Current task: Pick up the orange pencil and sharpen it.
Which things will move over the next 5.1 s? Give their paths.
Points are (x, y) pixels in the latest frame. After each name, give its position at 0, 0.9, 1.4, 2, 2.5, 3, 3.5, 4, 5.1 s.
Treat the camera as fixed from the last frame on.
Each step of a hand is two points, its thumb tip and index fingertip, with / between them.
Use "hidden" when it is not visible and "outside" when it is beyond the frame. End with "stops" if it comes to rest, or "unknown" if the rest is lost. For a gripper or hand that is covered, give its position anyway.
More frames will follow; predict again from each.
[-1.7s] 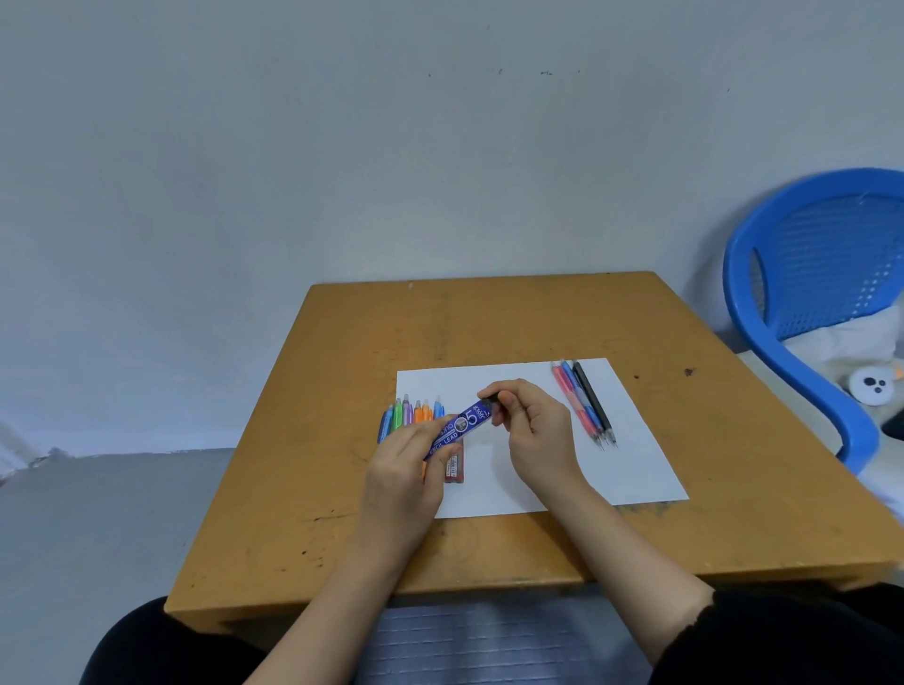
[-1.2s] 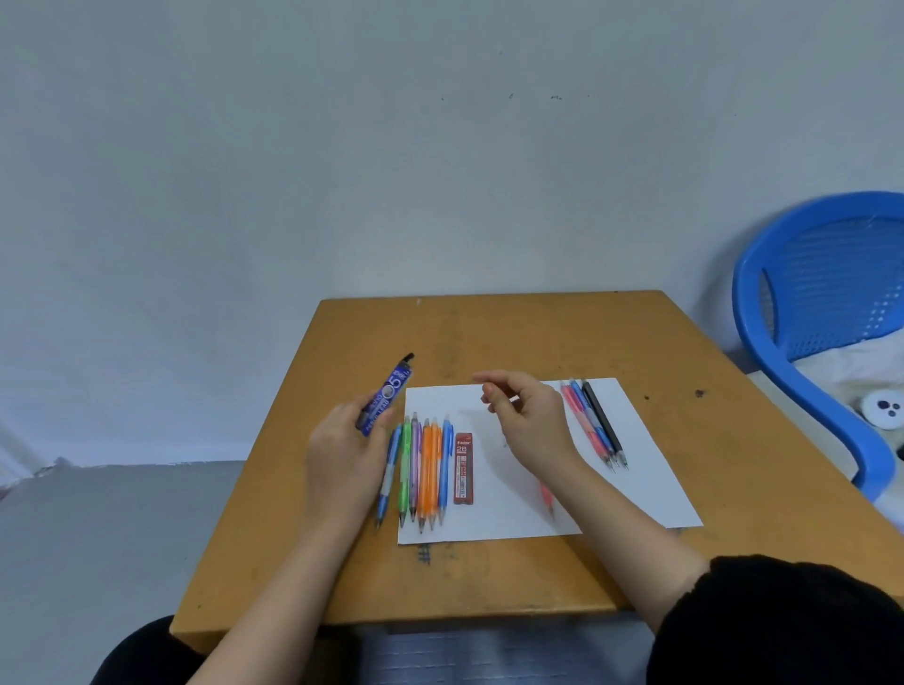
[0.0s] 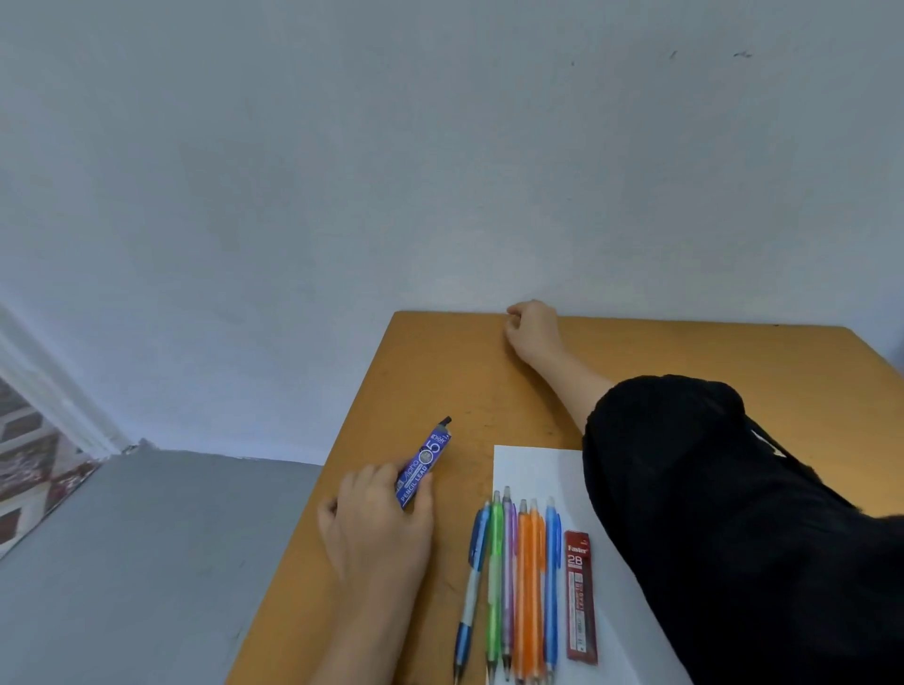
blue pencil lead case: (422, 465) (425, 459) (426, 457) (436, 458) (435, 459) (438, 459) (557, 485) (669, 532) (698, 539)
left hand: (420, 464)/(411, 452) (422, 463)/(410, 452) (422, 465)/(409, 454) (431, 477)/(413, 466) (433, 474)/(413, 464) (437, 481)/(419, 471) (565, 507)/(550, 472) (651, 559)/(635, 510) (546, 512)/(633, 540)
right hand: (515, 318)/(511, 309) (502, 340)/(487, 343) (518, 415)/(496, 398) (613, 523)/(576, 494) (606, 523)/(570, 486) (622, 512)/(603, 479) (613, 518)/(605, 461) (672, 522)/(666, 490) (747, 528)/(701, 492)

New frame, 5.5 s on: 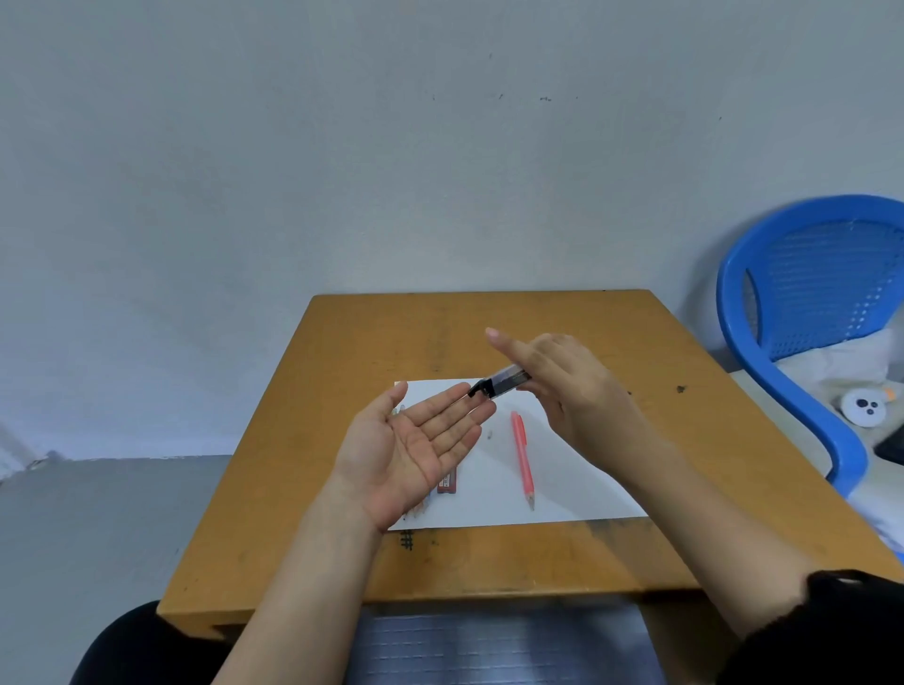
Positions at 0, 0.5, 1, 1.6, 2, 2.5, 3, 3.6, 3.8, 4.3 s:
blue pencil lead case: (510, 379) (501, 385) (491, 390) (509, 391) (510, 395) (506, 403) (507, 404) (501, 378) (501, 374) (514, 383)
left hand: (410, 385)/(468, 398) (416, 388)/(471, 401) (425, 392)/(478, 406) (430, 391)/(483, 404) (443, 396)/(492, 404) (490, 432)/(505, 428) (486, 435)/(493, 441) (418, 412)/(416, 405) (402, 420)/(396, 417) (394, 425)/(387, 420)
right hand: (524, 369)/(495, 333) (532, 374)/(490, 348) (546, 374)/(488, 356) (549, 358)/(502, 349) (551, 362)/(506, 362) (543, 376)/(500, 377) (541, 375)/(503, 378) (510, 388)/(493, 339) (496, 383)/(492, 331) (500, 379)/(510, 329)

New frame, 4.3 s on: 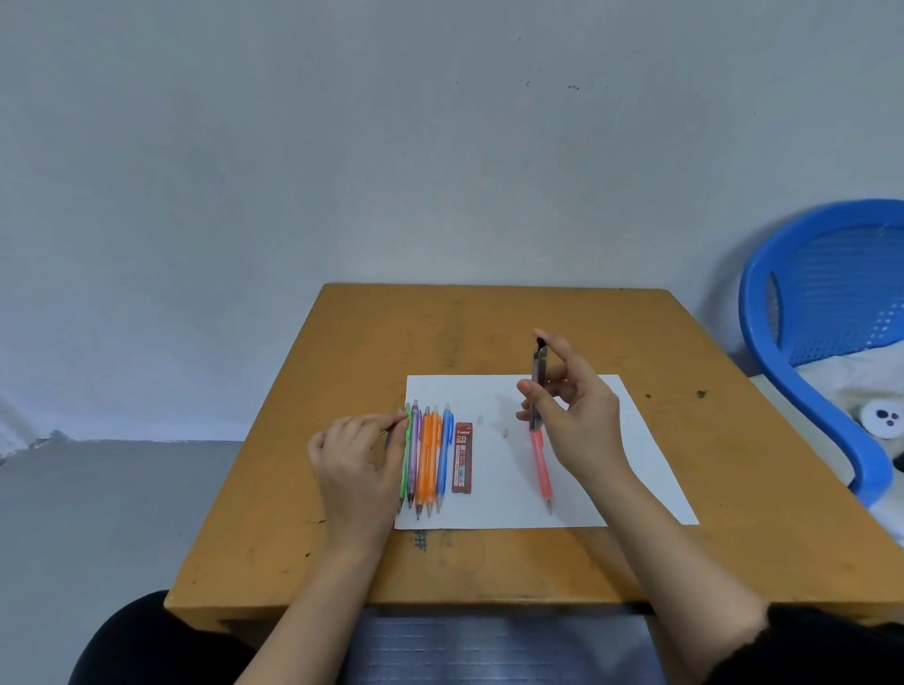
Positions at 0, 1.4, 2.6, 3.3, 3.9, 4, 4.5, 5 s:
blue pencil lead case: (538, 384) (496, 476) (488, 467) stops
pink mechanical pencil: (541, 463) (541, 463) (541, 459) (532, 429) (521, 413) (520, 416) stops
left hand: (411, 422)/(402, 416) (400, 418)/(393, 411) (429, 417)/(423, 412) (446, 413)/(449, 408) (453, 412)/(457, 409) (455, 412)/(458, 408) (459, 413)/(461, 412) (459, 414)/(464, 414)
right hand: (523, 378)/(536, 327) (500, 457)/(485, 430) (527, 434)/(545, 412) (527, 422)/(529, 413) (532, 413)/(522, 394) stops

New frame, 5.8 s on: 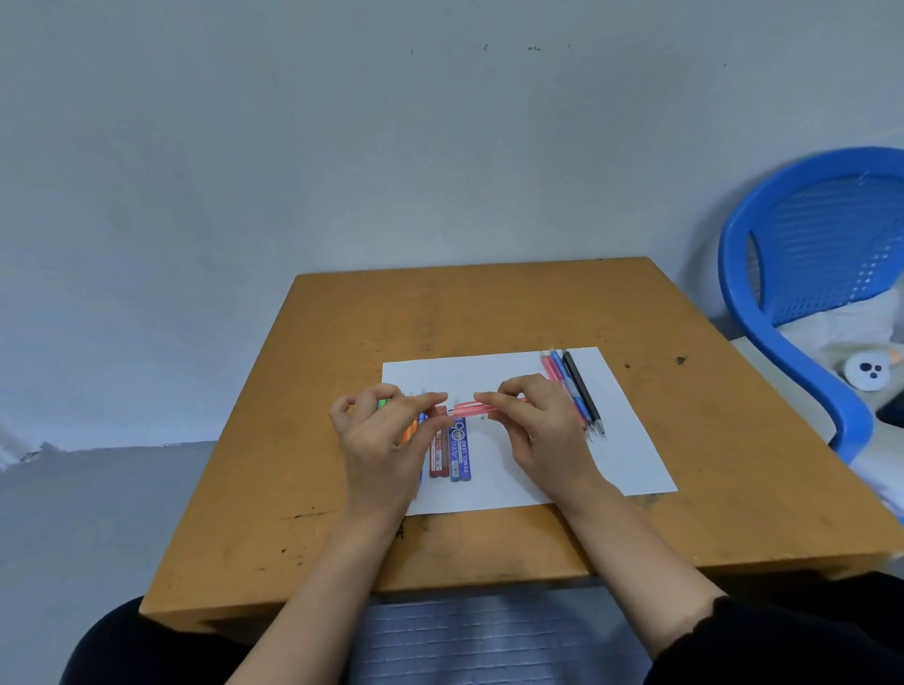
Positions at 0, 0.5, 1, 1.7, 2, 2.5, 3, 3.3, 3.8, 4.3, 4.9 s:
pink mechanical pencil: (486, 410) (502, 399) (505, 391) (507, 387) (494, 382) (425, 410) (414, 425) (421, 426) (427, 427) (413, 426) (403, 426)
thin pencil lead: (455, 381) (459, 366) (475, 352) hidden hidden hidden hidden hidden hidden hidden hidden
left hand: (446, 407)/(439, 395) (476, 383)/(423, 330) (481, 372)/(451, 329) (496, 374)/(492, 351) (485, 357)/(481, 333) (443, 400)/(452, 373) (447, 412)/(446, 407) (453, 411)/(452, 406) (454, 420)/(457, 403) (445, 412)/(438, 401) (429, 404)/(428, 397)
right hand: (498, 402)/(486, 387) (503, 397)/(498, 371) (507, 393)/(502, 369) (514, 387)/(505, 363) (509, 396)/(499, 363) (489, 408)/(479, 390) (490, 403)/(484, 405) (483, 412)/(475, 412) (482, 409)/(479, 414) (475, 423)/(462, 406) (452, 394)/(451, 388)

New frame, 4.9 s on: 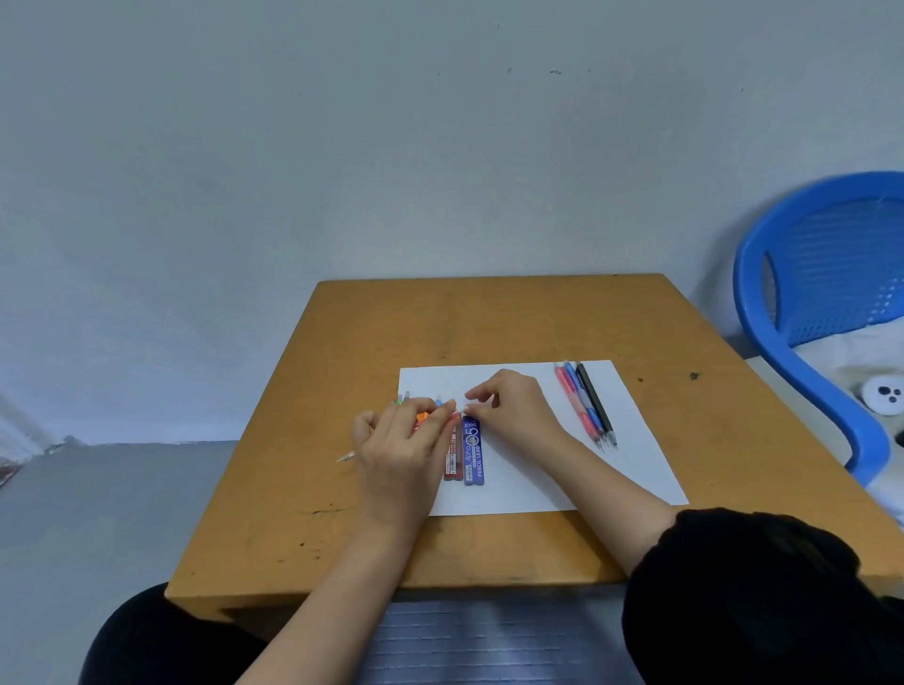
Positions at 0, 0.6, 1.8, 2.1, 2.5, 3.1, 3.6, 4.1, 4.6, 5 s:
pink mechanical pencil: (420, 428) (429, 420) (461, 398) (513, 388) (511, 386) (511, 393) (513, 391) (499, 381) (484, 367) (519, 382)
clear pencil cap: (468, 405) (463, 402) (532, 347) (549, 333) (548, 327) (549, 338) (553, 329) (516, 308) (496, 299) (509, 327)
left hand: (446, 408)/(445, 402) (444, 405)/(442, 397) (445, 412)/(442, 396) (464, 393)/(489, 415) (433, 381)/(528, 447) (426, 378)/(531, 447) (451, 386)/(537, 444) (487, 427)/(495, 427) (475, 420)/(467, 401) (391, 408)/(386, 386)
right hand: (467, 400)/(465, 395) (476, 394)/(465, 389) (494, 372)/(482, 374) (542, 332)/(523, 336) (542, 315)/(542, 360) (538, 330)/(548, 365) (543, 319)/(549, 361) (510, 312)/(482, 314) (479, 358)/(503, 291) (514, 365)/(517, 338)

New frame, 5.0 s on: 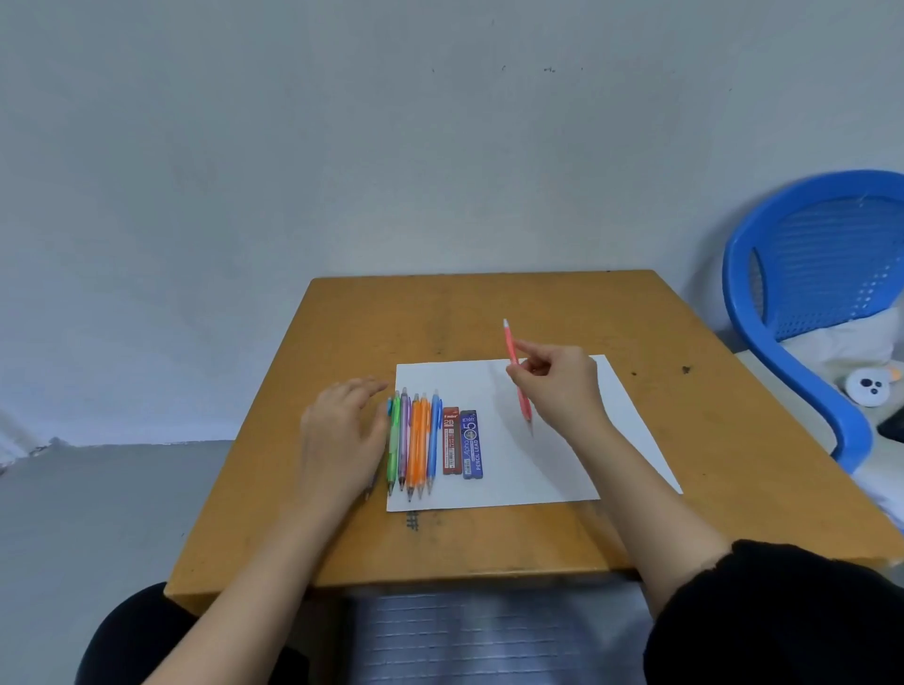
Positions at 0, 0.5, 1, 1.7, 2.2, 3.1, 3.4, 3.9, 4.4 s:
pink mechanical pencil: (517, 376) (518, 389) (543, 382) (551, 381) (570, 403) stops
light blue mechanical pencil: (434, 441) (434, 441) (434, 441) (434, 441) (434, 441) (431, 432) (448, 423) (460, 396) (455, 396)
clear pencil cap: (506, 322) (505, 363) (523, 360) hidden hidden hidden hidden hidden hidden
left hand: (390, 403)/(384, 381) (363, 420)/(366, 399) (363, 422)/(366, 406) (363, 423)/(367, 409) (361, 423)/(366, 408) (360, 419)/(358, 396) (357, 421)/(358, 400) (432, 413)/(430, 391) (438, 408)/(436, 392)
right hand: (511, 360)/(514, 334) (523, 389)/(516, 372) (556, 389)/(551, 365) (543, 379)/(536, 364) (427, 425)/(441, 374) (408, 417)/(430, 377) (433, 375)/(447, 362) (474, 353)/(489, 344) (499, 371)/(493, 367)

